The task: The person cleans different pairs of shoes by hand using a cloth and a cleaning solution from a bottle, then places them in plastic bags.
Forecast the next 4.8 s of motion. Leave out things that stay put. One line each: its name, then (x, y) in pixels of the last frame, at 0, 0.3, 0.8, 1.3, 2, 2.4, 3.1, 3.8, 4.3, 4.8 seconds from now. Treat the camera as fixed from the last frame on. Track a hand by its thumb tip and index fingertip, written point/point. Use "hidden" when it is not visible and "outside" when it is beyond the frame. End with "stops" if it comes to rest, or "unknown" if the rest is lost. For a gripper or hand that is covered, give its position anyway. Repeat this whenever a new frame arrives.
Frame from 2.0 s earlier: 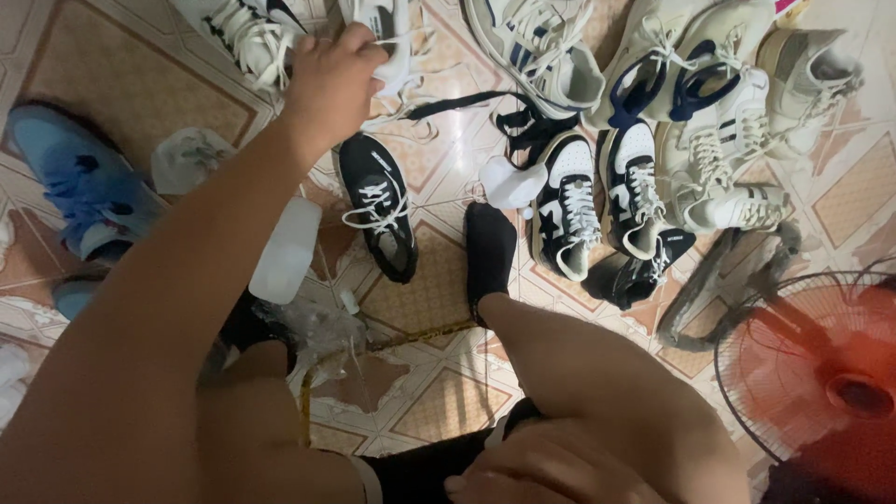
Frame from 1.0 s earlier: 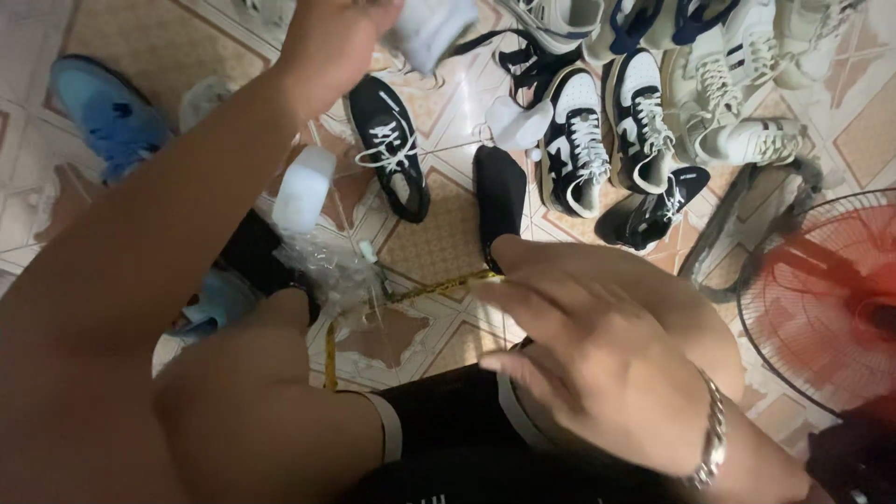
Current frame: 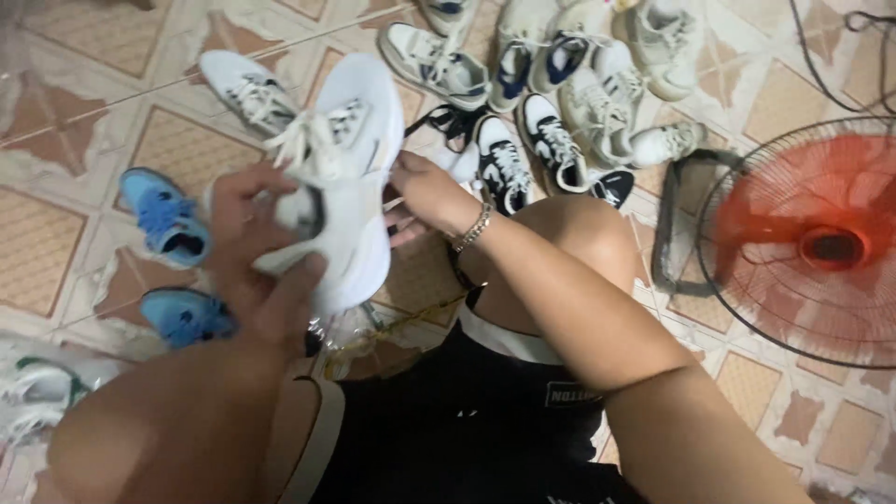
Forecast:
white knit sneaker: (343, 182) (321, 164) (129, 134) (184, 112) (204, 139) stops
white shoelace: (391, 200) (385, 175) (499, 24) (492, 98) (418, 203) (466, 111) (411, 115) stops
translucent plastic bottle of cleaning solution: (310, 208) (310, 208) (310, 208) (310, 208) (310, 208) (310, 208) (285, 205) (295, 203) (281, 388) (308, 374)
white cloth: (456, 161) (456, 161) (456, 161) (456, 161) (456, 161) (456, 161) (454, 140) (531, 224) (541, 308) (465, 376)
left hand: (320, 259)/(304, 248) (296, 227)/(286, 221) (94, 116)/(84, 113) (169, 112)/(149, 105) (390, 190)/(393, 204) (384, 165)/(386, 132) (299, 219)/(266, 192) (311, 214)/(272, 205) (337, 408)/(213, 409) (393, 379)/(358, 389)
right hand: (390, 165)/(381, 156) (385, 139)/(382, 158) (785, 12)/(746, 31) (747, 42)/(727, 79) (400, 97)/(402, 87) (484, 86)/(495, 93) (448, 155)/(465, 152) (541, 218)/(543, 216) (548, 285)/(552, 266) (453, 359)/(451, 319)

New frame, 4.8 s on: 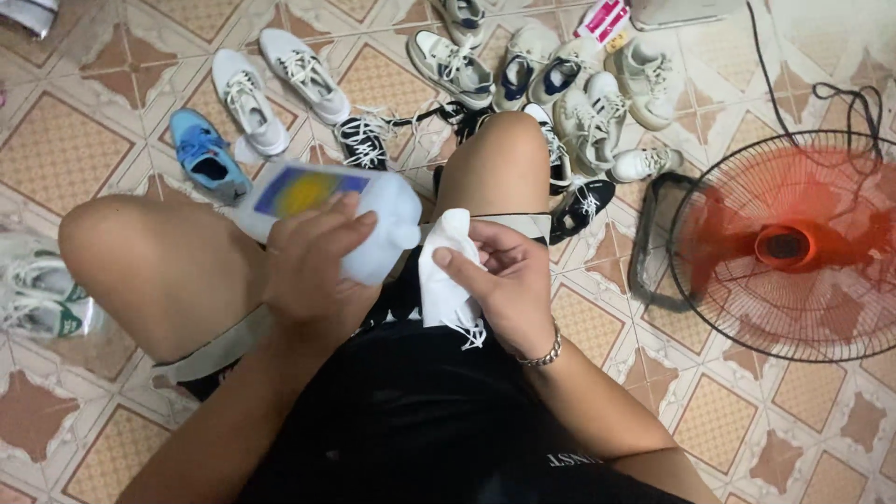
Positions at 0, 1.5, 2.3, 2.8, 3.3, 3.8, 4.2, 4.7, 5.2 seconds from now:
translucent plastic bottle of cleaning solution: (329, 217) (340, 209) (348, 221) (306, 207) stops
white cloth: (449, 273) (520, 244) (533, 237) (643, 226) (506, 203) (420, 230) (402, 232) (398, 219) (395, 222)
black and white star sneaker: (552, 147) (552, 147) (548, 171) (559, 139) (358, 271) (313, 266) (325, 266) stops
left hand: (393, 238)/(369, 216) (360, 219)/(321, 185) (352, 233)/(333, 194) (427, 190)/(431, 149) (314, 351)/(276, 306) (293, 336)/(247, 304) (300, 336)/(264, 301) (301, 344)/(269, 305) (309, 336)/(270, 301)
right hand: (442, 256)/(445, 229) (522, 235)/(531, 219) (530, 223)/(542, 213) (633, 233)/(627, 216) (505, 190)/(506, 182) (430, 240)/(415, 221) (409, 244)/(401, 230) (405, 224)/(403, 211) (400, 222)/(396, 216)

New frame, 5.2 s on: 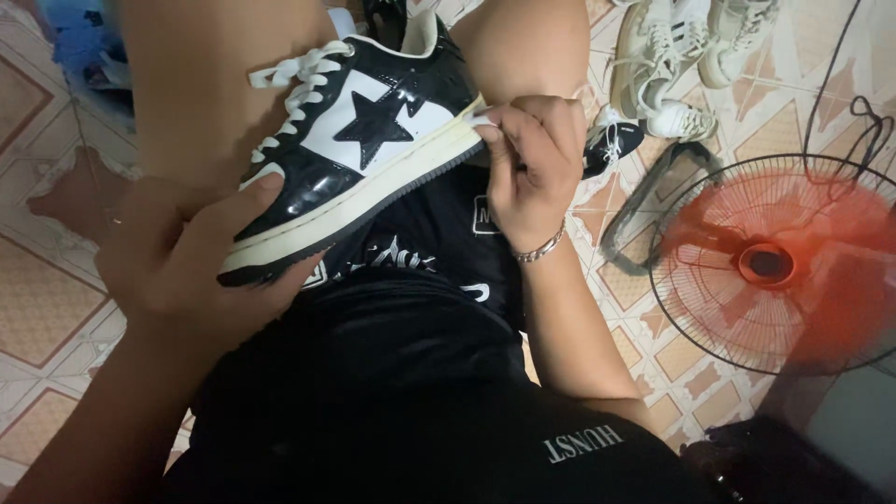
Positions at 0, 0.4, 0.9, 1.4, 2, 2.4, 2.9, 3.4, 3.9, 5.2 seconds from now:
white cloth: (483, 120) (472, 129) (484, 113) (460, 127) (463, 124) (458, 124) (438, 137) (471, 149) (455, 168) (423, 176)
black and white star sneaker: (361, 147) (367, 145) (365, 143) (366, 144) (357, 150) (353, 157) (359, 159) (352, 164) (355, 167) (358, 179)
left hand: (308, 241)/(267, 181) (316, 233)/(282, 180) (315, 238)/(281, 184) (317, 234)/(284, 182) (318, 236)/(281, 184) (316, 246)/(283, 193) (320, 251)/(298, 206) (320, 256)/(313, 217) (352, 263)/(369, 242) (354, 269)/(384, 255)
right hand: (482, 119)/(487, 111) (475, 128)/(479, 127) (479, 107)/(486, 107) (462, 123)/(467, 122) (471, 121)/(473, 118) (463, 119)/(467, 118) (438, 140)/(440, 136) (479, 145)/(472, 141) (481, 180)/(461, 171) (459, 178)/(418, 159)

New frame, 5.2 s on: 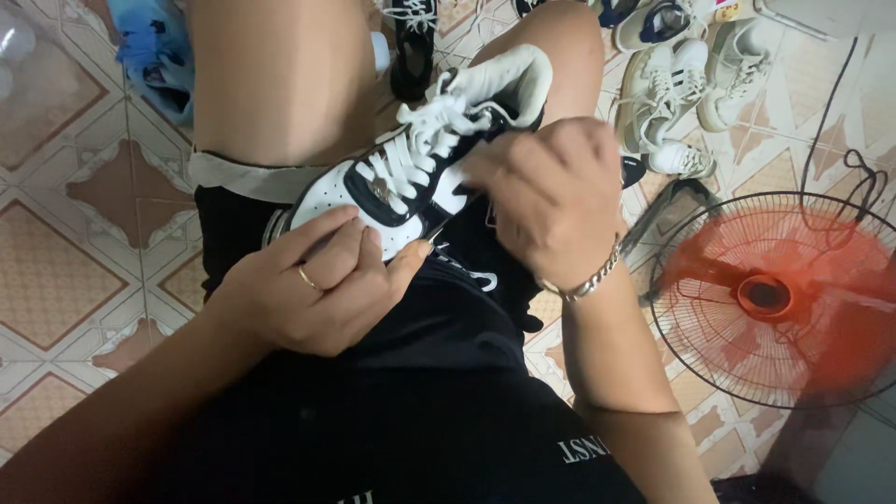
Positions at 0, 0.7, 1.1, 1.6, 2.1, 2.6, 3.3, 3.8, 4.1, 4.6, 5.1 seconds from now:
white cloth: (463, 174) (497, 145) (469, 135) (423, 161) (415, 167) (417, 168) (446, 166) (402, 202) (397, 201) (421, 186) (427, 183)
black and white star sneaker: (427, 157) (419, 124) (414, 119) (416, 115) (407, 110) (409, 107) (417, 108) (419, 104) (419, 103) (415, 106) (412, 104)
left hand: (395, 252)/(424, 240) (365, 211)/(346, 169) (377, 199)/(347, 158) (386, 195)/(352, 160) (382, 186)/(361, 154) (375, 182)/(366, 153) (374, 223)/(359, 183) (395, 198)/(370, 135) (388, 196)/(377, 134) (390, 198)/(377, 139) (382, 189)/(380, 142)
right hand: (494, 179)/(462, 158) (502, 152)/(506, 141) (473, 129)/(478, 123) (426, 160)/(429, 153) (414, 162)/(422, 160) (416, 162)/(416, 154) (432, 159)/(442, 153) (400, 195)/(397, 189) (398, 193)/(404, 189) (421, 179)/(424, 172) (432, 169)/(428, 167)

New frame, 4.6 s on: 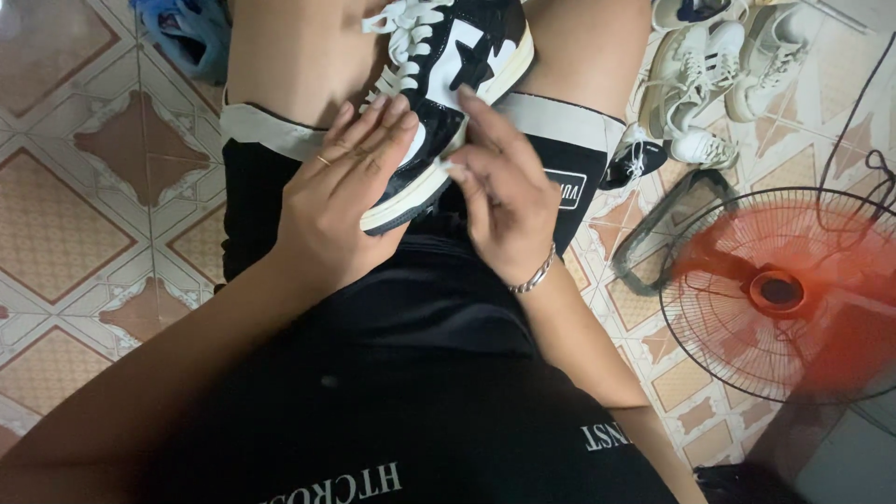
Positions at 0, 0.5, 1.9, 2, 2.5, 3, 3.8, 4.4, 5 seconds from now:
white cloth: (449, 168) (456, 166) (431, 194) (442, 178) (441, 180) (433, 195) (449, 208) (428, 194) (477, 189)
left hand: (417, 179)/(409, 115) (409, 169)/(413, 118) (416, 173)/(416, 123) (413, 174)/(417, 124) (418, 172)/(422, 125) (423, 179)/(427, 124) (422, 172)/(420, 114) (420, 169)/(420, 117) (437, 179)/(421, 152)
right hand: (450, 160)/(454, 153) (462, 151)/(457, 149) (440, 175)/(430, 177) (450, 165)/(445, 163) (440, 166)/(447, 166) (440, 182)/(436, 181) (430, 191)/(422, 193) (435, 176)/(428, 181) (453, 168)/(454, 168)

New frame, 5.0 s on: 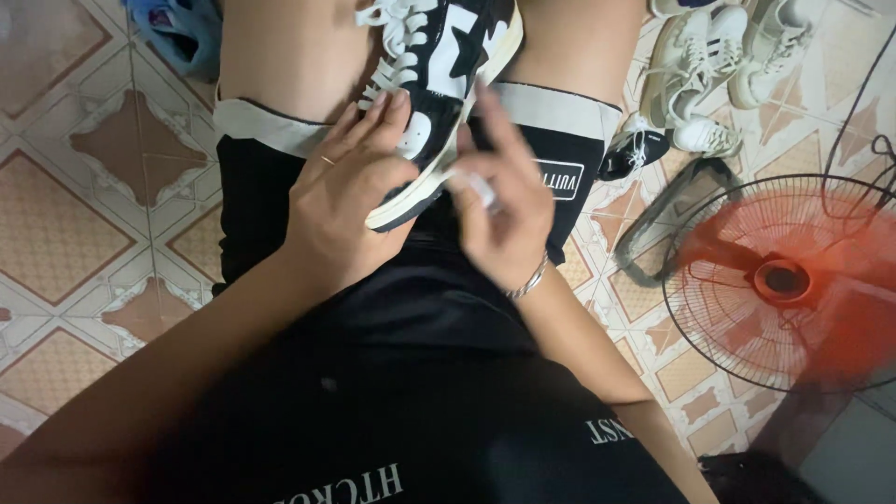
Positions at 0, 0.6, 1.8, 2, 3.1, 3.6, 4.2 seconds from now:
white cloth: (476, 186) (489, 180) (523, 219) (554, 233) (609, 230) (622, 223) (616, 213)
black and white star sneaker: (441, 73) (452, 81) (449, 109) (474, 116) (504, 86) (502, 90) (491, 89)
left hand: (435, 177)/(417, 150) (434, 182)/(408, 180) (454, 215)/(477, 162) (486, 216)/(529, 168) (558, 202)/(622, 131) (561, 202)/(629, 130) (561, 195)/(620, 124)
right hand: (451, 166)/(453, 165) (479, 156)/(479, 152) (506, 198)/(509, 195) (538, 209)/(544, 207) (608, 210)/(611, 212) (622, 200)/(622, 200) (623, 193)/(620, 189)

